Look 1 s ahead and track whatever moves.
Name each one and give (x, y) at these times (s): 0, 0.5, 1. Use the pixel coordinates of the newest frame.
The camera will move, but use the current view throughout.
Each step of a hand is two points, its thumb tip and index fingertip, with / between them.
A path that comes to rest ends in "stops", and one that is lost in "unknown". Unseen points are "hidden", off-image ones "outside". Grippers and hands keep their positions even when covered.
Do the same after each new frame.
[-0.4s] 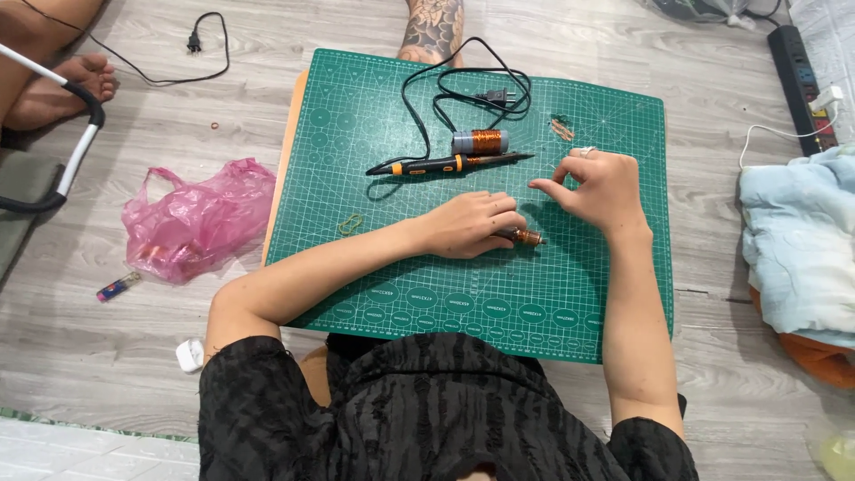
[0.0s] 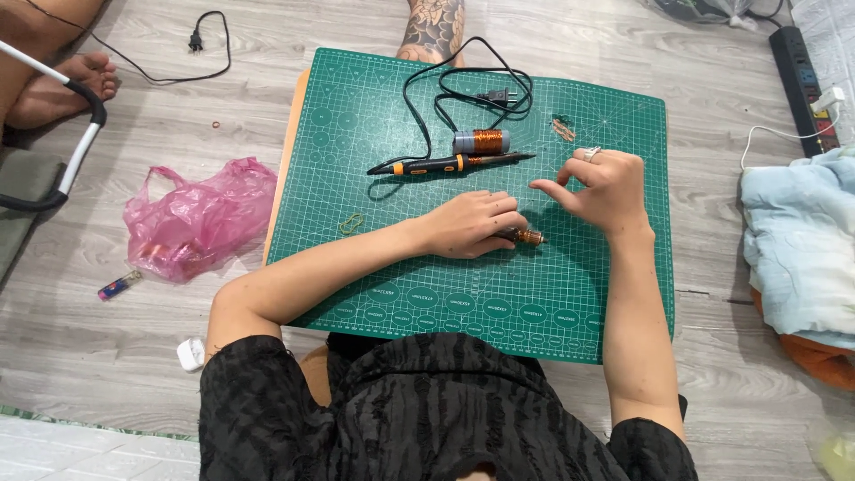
left hand: (515, 246)/(519, 226) (516, 241)/(530, 196) (514, 240)/(529, 185)

